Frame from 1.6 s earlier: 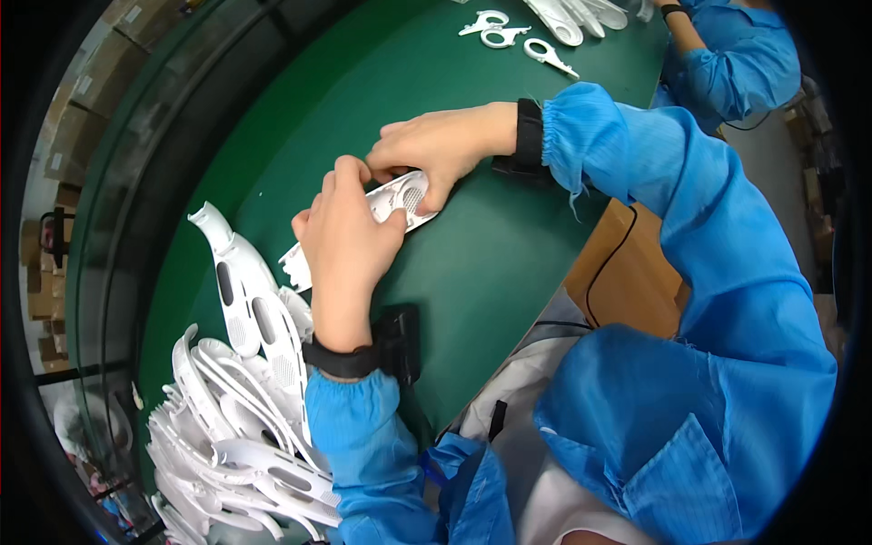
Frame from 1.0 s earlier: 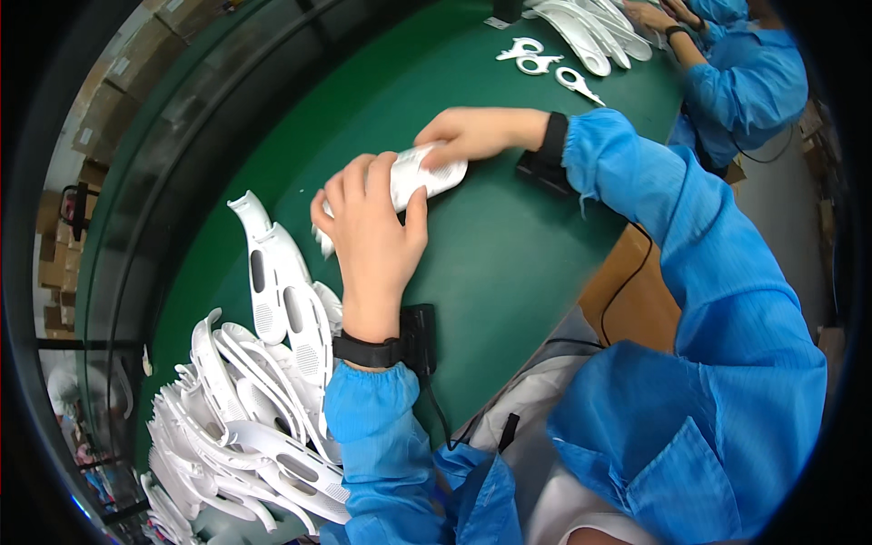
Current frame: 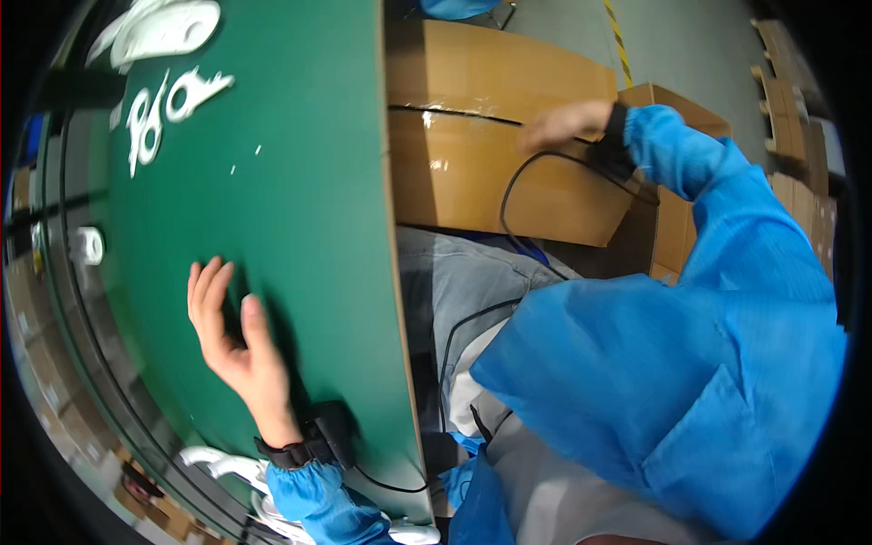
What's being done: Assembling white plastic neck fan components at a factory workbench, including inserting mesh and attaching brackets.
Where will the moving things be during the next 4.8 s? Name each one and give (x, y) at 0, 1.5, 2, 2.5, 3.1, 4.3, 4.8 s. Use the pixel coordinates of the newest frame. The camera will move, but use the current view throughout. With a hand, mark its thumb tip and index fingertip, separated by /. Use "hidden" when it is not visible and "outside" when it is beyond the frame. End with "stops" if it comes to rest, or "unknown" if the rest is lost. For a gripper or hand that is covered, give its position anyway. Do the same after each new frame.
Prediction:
cardboard box flap: (504, 177) (459, 301) (444, 282) (458, 226) (478, 204) (516, 253) (516, 253)
bunch of white ring brackets: hidden (443, 234) (435, 235) (461, 179) (486, 158) outside (175, 290)
left hand: (246, 295)/(229, 268) (317, 214)/(283, 224) (310, 227)/(275, 234) (299, 209)/(273, 211) (301, 198)/(281, 197) (267, 179)/(259, 184) (258, 316)/(200, 316)
right hand: (525, 148)/(516, 140) (442, 236)/(435, 242) (424, 235)/(420, 233) (471, 201)/(451, 195) (498, 183)/(473, 175) outside (183, 196)/(157, 206)

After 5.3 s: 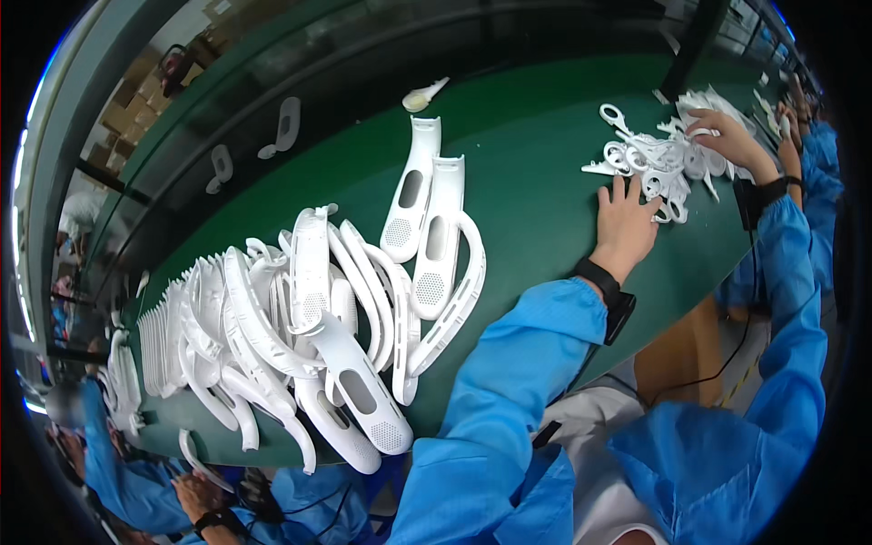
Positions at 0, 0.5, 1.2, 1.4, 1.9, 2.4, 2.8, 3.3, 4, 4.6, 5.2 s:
white ring bracket: hidden (571, 116) (317, 137) (319, 86) (615, 224) (636, 281) (600, 211) (585, 218) (574, 230) hidden hidden
white curved fan shell with grille: (286, 127) (286, 127) (317, 98) (324, 74) (533, 158) (519, 244) (505, 224) (499, 235) (479, 253) (597, 97) (548, 36)
left hand: (649, 229)/(654, 201) (620, 199)/(609, 165) (524, 190)/(479, 164) (525, 184)/(492, 164) (503, 145)/(529, 135) (546, 240)/(536, 233) (562, 226)/(565, 199) (574, 236)/(560, 234) (564, 244)/(546, 222) (583, 182)/(579, 176) (579, 190)/(574, 178)
right hand: (699, 144)/(689, 131) (573, 100)/(567, 97) (316, 137)/(321, 129) (326, 83)/(331, 78) (588, 192)/(583, 195) (644, 271)/(645, 274) (607, 227)/(611, 225) (591, 230)/(596, 221) (574, 241)/(574, 225) (627, 110)/(624, 123) (409, 81)/(394, 56)

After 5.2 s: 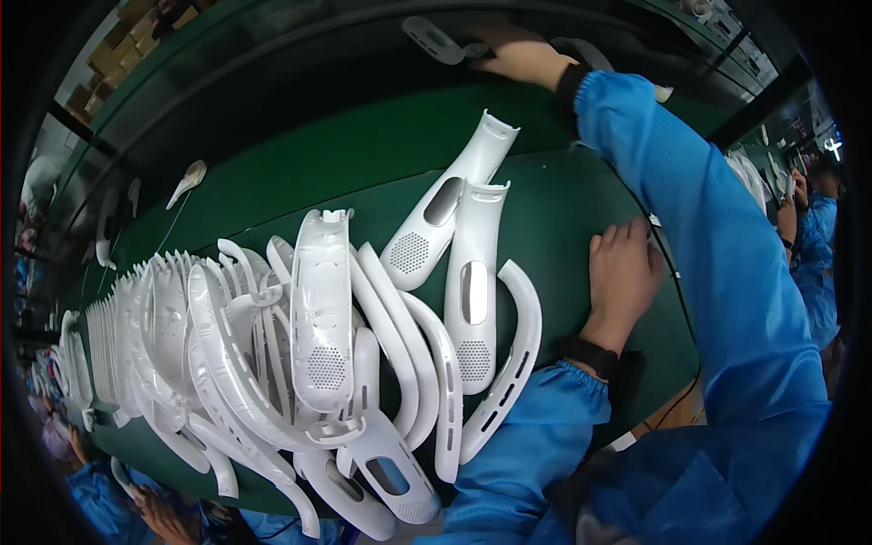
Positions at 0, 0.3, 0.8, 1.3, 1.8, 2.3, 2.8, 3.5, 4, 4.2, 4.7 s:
white curved fan shell with grille: (439, 41) (530, 54) (630, 247) (617, 296) (591, 259) (600, 281) (582, 275) (551, 284) (651, 161) (631, 118) (591, 81)
white ring bracket: hidden hidden hidden hidden (712, 281) (672, 288) (650, 288) (633, 293) hidden hidden hidden
left hand: (645, 245)/(643, 233) (652, 227)/(647, 230) (628, 201)/(616, 187) (620, 312)/(614, 277) (607, 277)/(615, 230) (658, 283)/(643, 270) (637, 309)/(627, 298) (628, 298)/(618, 278) (697, 303)/(704, 288) (652, 270)/(656, 265) (652, 281)/(657, 272)
right hand: (475, 63)/(464, 29) (551, 51)/(551, 45) (649, 324)/(636, 312) (700, 274)/(702, 265) (707, 296)/(712, 294) (680, 283)/(674, 297) (655, 302)/(657, 287) (635, 307)/(636, 280) (708, 228)/(695, 228) (679, 163)/(670, 168) (482, 73)/(478, 53)

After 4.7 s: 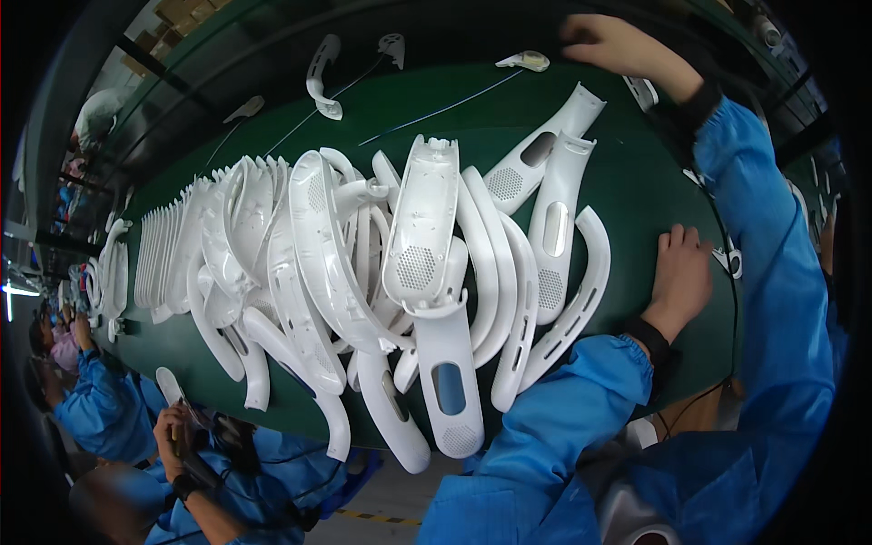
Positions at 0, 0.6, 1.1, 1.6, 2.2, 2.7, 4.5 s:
white curved fan shell with grille: (322, 76) (375, 41) (594, 10) (746, 241) (684, 247) (683, 258) (746, 263)
white ring bracket: hidden hidden hidden hidden hidden (745, 196) (694, 250)
left hand: (699, 265)/(704, 258) (703, 276)/(706, 273) (706, 247)/(702, 246) (692, 205)/(685, 206) (644, 236)/(639, 205) (642, 244)/(635, 216) (680, 263)/(678, 253)
right hand: (568, 53)/(564, 36) (404, 108)/(404, 99) (593, 11)/(574, 1) (711, 332)/(707, 324) (692, 174)/(683, 155) (747, 196)/(742, 180) (695, 264)/(702, 240)

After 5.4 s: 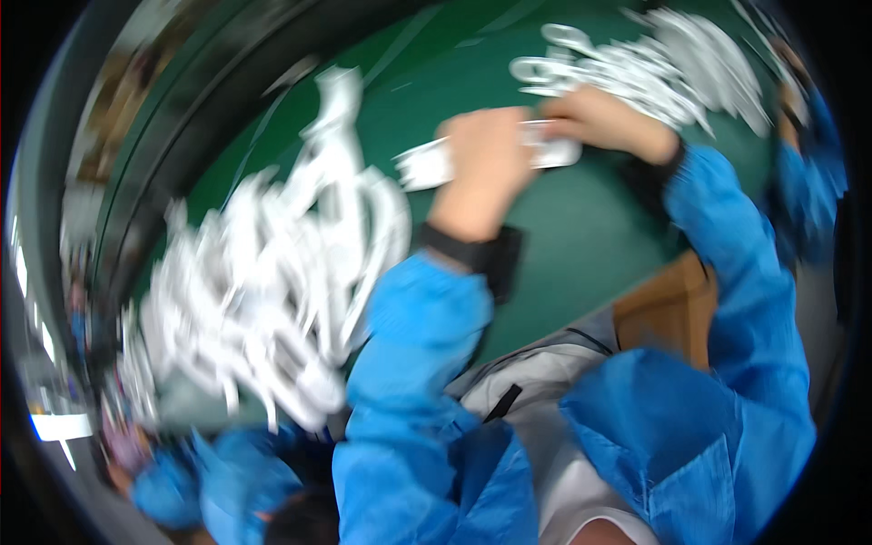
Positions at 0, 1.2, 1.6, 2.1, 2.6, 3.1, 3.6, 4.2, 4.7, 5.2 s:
white curved fan shell with grille: (484, 153) outside outside outside outside outside outside outside outside hidden
white fan shell with oval window: hidden (319, 151) (314, 127) (325, 141) (328, 155) (322, 161) stops
white curved fan shell with grille: hidden (193, 189) (193, 189) (193, 189) (193, 189) (232, 125) (225, 51) (455, 107) (464, 138) (415, 154)
white ring bracket: hidden hidden hidden hidden hidden hidden hidden (554, 66) (536, 71) (581, 67)
left hand: (531, 150)/(525, 125) (520, 135)/(500, 121) (522, 132)/(501, 120) (514, 133)/(498, 122) (515, 136)/(498, 120) (424, 133)/(447, 123) (447, 115)/(444, 107) (446, 110)/(457, 91) (454, 131)/(462, 110) (485, 124)/(475, 110)
right hand: (545, 131)/(555, 128) (355, 86)/(347, 74) (380, 55)/(369, 43) (376, 80)/(371, 70) (382, 109)/(376, 93) (246, 143)/(242, 128) (356, 54)/(342, 29) (556, 123)/(550, 99) (533, 88)/(528, 55) (591, 63)/(589, 58)

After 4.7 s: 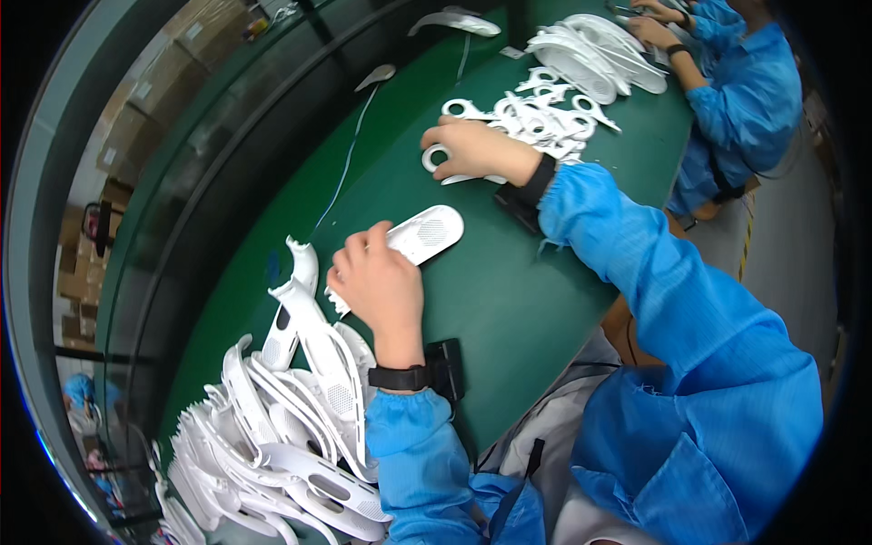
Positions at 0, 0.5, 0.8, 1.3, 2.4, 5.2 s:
white curved fan shell with grille: (398, 252) (361, 286) (370, 264) (396, 241) (390, 258) hidden
white ring bracket: (439, 158) (479, 131) (449, 183) (432, 224) (422, 223) hidden
left hand: (388, 248)/(388, 226) (412, 230)/(400, 221) (405, 231)/(393, 222) (420, 244)/(410, 241) (423, 246)/(405, 221) (390, 247)/(371, 245)
right hand: (443, 175)/(428, 145) (486, 122)/(483, 118) (456, 188)/(448, 182) (434, 234)/(432, 224) (431, 226)/(431, 216) unknown

